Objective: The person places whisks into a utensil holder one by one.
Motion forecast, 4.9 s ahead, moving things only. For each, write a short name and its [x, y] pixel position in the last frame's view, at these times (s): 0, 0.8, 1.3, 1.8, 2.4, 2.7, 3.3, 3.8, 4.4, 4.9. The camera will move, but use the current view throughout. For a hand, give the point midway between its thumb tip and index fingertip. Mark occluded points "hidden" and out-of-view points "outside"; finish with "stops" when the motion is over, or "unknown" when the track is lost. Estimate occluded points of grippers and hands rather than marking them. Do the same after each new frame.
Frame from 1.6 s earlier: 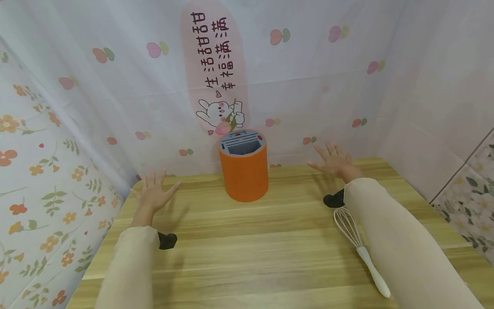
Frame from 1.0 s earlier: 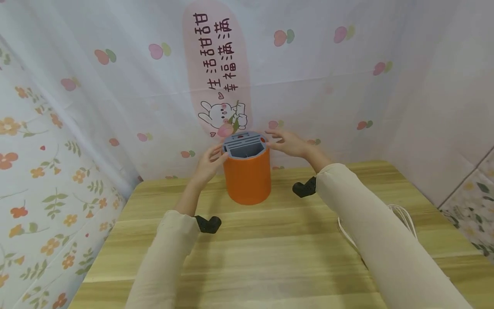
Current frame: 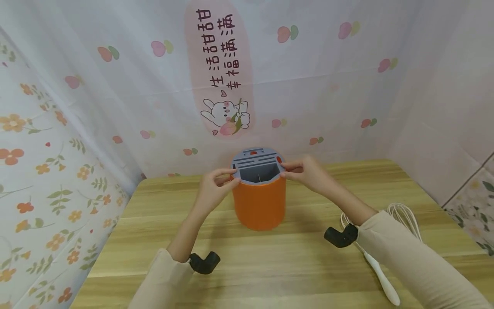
orange utensil holder with gray top: [259, 191] [270, 224] [272, 230] stops
white whisk: [368, 256] [368, 256] [368, 256] [368, 256] [369, 254] [369, 255] [363, 243] [336, 215] [281, 193] [232, 186]
left hand: [241, 176] [247, 215] [248, 219] stops
right hand: [283, 171] [302, 212] [333, 210] [376, 243] [388, 272] [385, 272] [377, 259] [352, 236] [302, 218] [257, 207]

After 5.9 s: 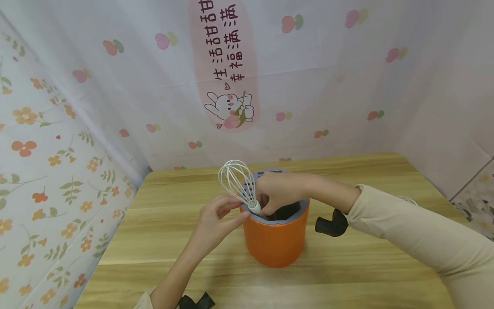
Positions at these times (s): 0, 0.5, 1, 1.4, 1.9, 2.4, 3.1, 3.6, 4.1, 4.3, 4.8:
white whisk: [249, 200] [257, 207] [261, 208] stops
white whisk: [409, 202] [409, 202] [409, 202] [409, 202] [409, 202] [409, 202] [427, 242] [426, 241] [405, 220] [391, 212] [357, 203]
right hand: [266, 217] [270, 214] [283, 205] [317, 186] [371, 183] [417, 210] [443, 255] [440, 254] [418, 232] [401, 223] [367, 212]

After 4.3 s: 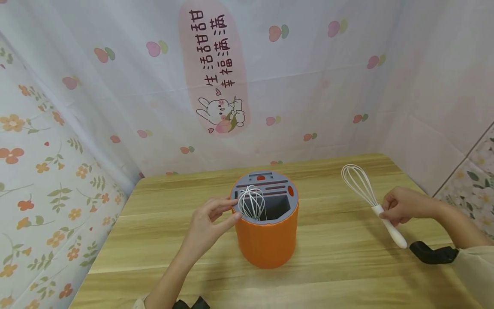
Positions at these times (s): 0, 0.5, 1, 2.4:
white whisk: [374, 205] [340, 197] [301, 181] [266, 195]
right hand: [387, 219] [355, 209] [317, 201] [278, 206]

